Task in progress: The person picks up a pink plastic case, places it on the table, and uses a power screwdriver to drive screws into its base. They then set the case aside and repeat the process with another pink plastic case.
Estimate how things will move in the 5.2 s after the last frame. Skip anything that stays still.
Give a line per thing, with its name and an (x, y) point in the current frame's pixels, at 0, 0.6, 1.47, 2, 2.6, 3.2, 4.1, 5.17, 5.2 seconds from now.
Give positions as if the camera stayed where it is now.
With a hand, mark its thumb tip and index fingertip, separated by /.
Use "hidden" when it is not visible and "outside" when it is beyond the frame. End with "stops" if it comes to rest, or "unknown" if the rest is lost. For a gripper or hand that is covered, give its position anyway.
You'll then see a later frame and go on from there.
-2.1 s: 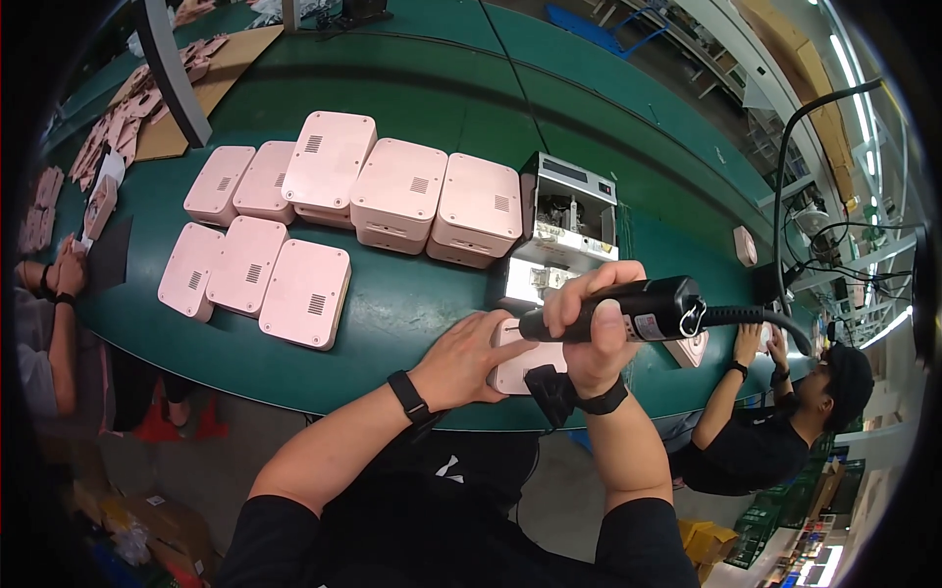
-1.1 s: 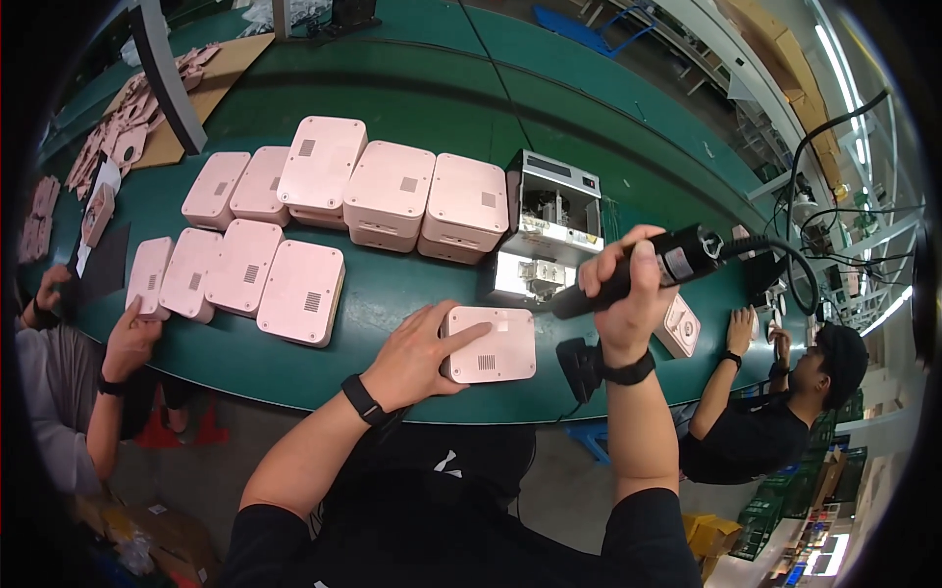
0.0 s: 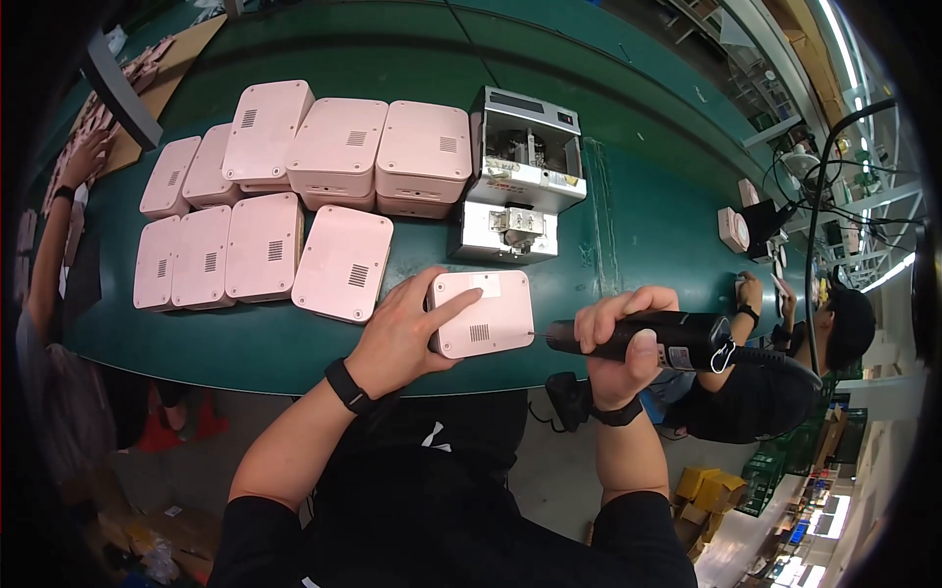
black power screwdriver: (642, 337) (660, 295) (658, 270) (650, 278) (621, 355) (652, 306) (635, 255) (534, 370) (534, 369)
left hand: (451, 357)/(480, 293) (454, 355)/(481, 293) (457, 355)/(478, 290) (468, 343)/(483, 282) stops
right hand: (644, 338)/(636, 303) (671, 278)/(655, 248) (681, 250)/(656, 222) (666, 253)/(638, 236) (625, 365)/(609, 312) (670, 301)/(645, 255) (658, 231)/(633, 211) (522, 409)/(531, 327) (523, 407)/(532, 325)

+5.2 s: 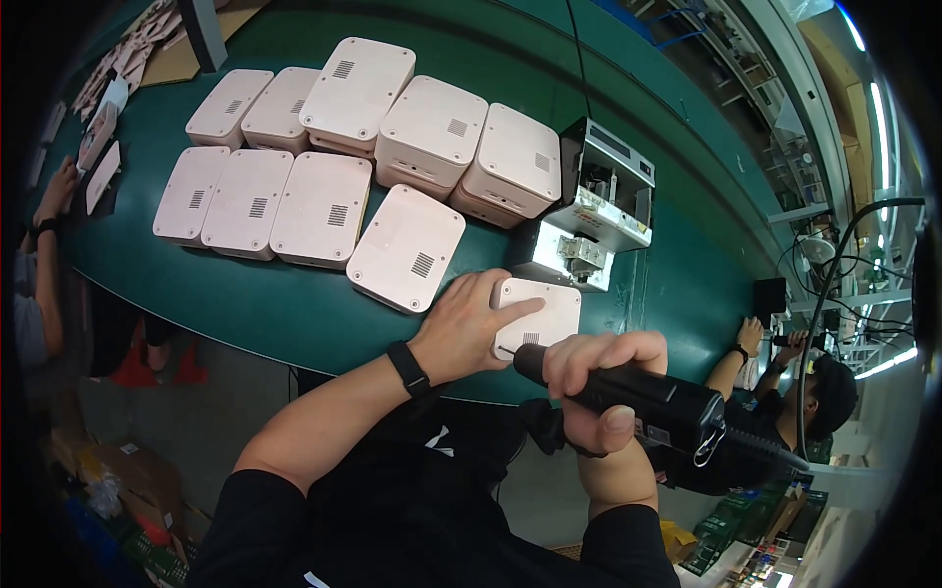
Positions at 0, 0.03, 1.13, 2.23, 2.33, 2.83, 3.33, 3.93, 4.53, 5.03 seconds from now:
black power screwdriver: (621, 391) (621, 390) (696, 506) (718, 443) (717, 429) (694, 405) (738, 421) (707, 506) (717, 410) (700, 255)
pink plastic case: (536, 318) (536, 317) (690, 385) (584, 358) (581, 355) (574, 352) (594, 352) (730, 289) stops
pink plastic case: (405, 247) (405, 247) (405, 247) (405, 247) (405, 247) (405, 247) (405, 247) (405, 247) (469, 334) (518, 340)
left hand: (506, 353)/(540, 302) (507, 353)/(540, 302) (641, 389)/(640, 338) (501, 380)/(533, 324) (496, 379)/(531, 323) (495, 380)/(532, 327) (518, 382)/(538, 321) (648, 350)/(642, 324) (440, 378)/(482, 325) (484, 382)/(530, 330)
right hand: (618, 423)/(613, 353) (620, 422)/(614, 352) (708, 514)/(699, 487) (741, 458)/(729, 419) (740, 442)/(725, 404) (700, 405)/(690, 377) (764, 439)/(751, 401) (725, 525)/(715, 489) (729, 404)/(722, 372) (702, 224)/(696, 221)

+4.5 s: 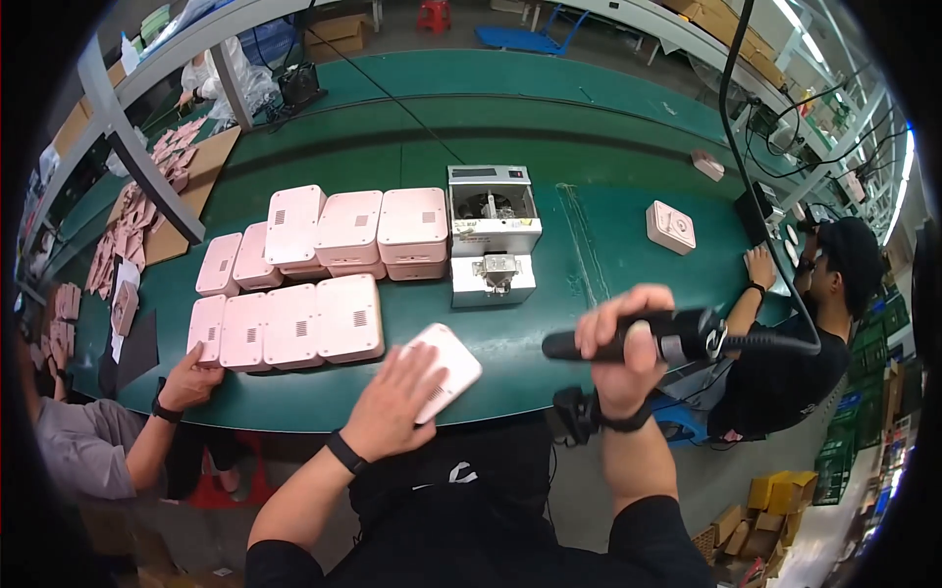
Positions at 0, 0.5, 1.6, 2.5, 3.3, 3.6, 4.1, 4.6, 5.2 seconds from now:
black power screwdriver: (636, 338) (550, 217) (574, 277) (557, 221) (566, 268) (557, 264) (558, 230) (524, 261) (563, 240)
pink plastic case: (439, 370) (478, 361) hidden (504, 353) (501, 352) (502, 349) (504, 342) (500, 344) (507, 337)
left hand: (430, 413)/(439, 359) (469, 406)/(480, 349) unknown
right hand: (637, 325)/(629, 302) (532, 193)/(534, 193) (551, 269)/(556, 256) (532, 203)/(537, 195) (543, 260)/(547, 250) (532, 258)/(537, 248) (537, 213)/(540, 209) (489, 265)/(500, 248) (543, 224)/(542, 214)

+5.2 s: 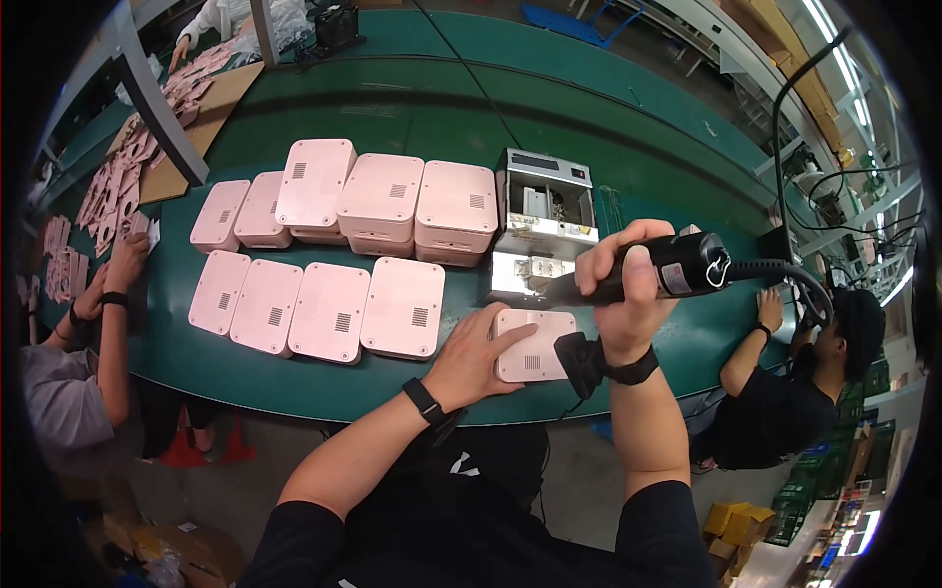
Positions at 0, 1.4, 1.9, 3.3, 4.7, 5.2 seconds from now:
black power screwdriver: (639, 272) (636, 381) (645, 266) (667, 348) (587, 385) (596, 368)
pink plastic case: (534, 344) (534, 347) (524, 349) hidden (533, 343) (520, 318)
right hand: (625, 250)/(620, 236) (629, 386)/(626, 352) (639, 238)/(632, 226) (664, 337)/(658, 314) (579, 400)/(576, 354) (540, 380)/(558, 347)

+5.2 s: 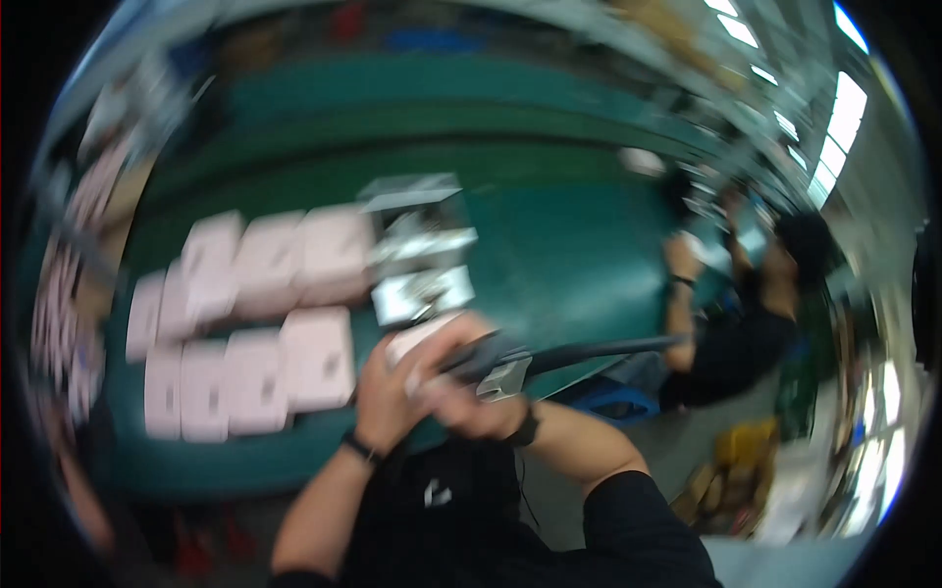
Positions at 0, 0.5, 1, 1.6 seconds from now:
black power screwdriver: (474, 367) (603, 508) (618, 425) (512, 446)
pink plastic case: (421, 341) (501, 347) (625, 241) (625, 241)
left hand: (431, 389)/(420, 342) (496, 326)/(513, 349) (383, 388)/(357, 344) (341, 417)/(300, 370)
right hand: (423, 396)/(431, 360) (572, 519)/(580, 507) (601, 438)/(596, 433) (475, 464)/(489, 447)

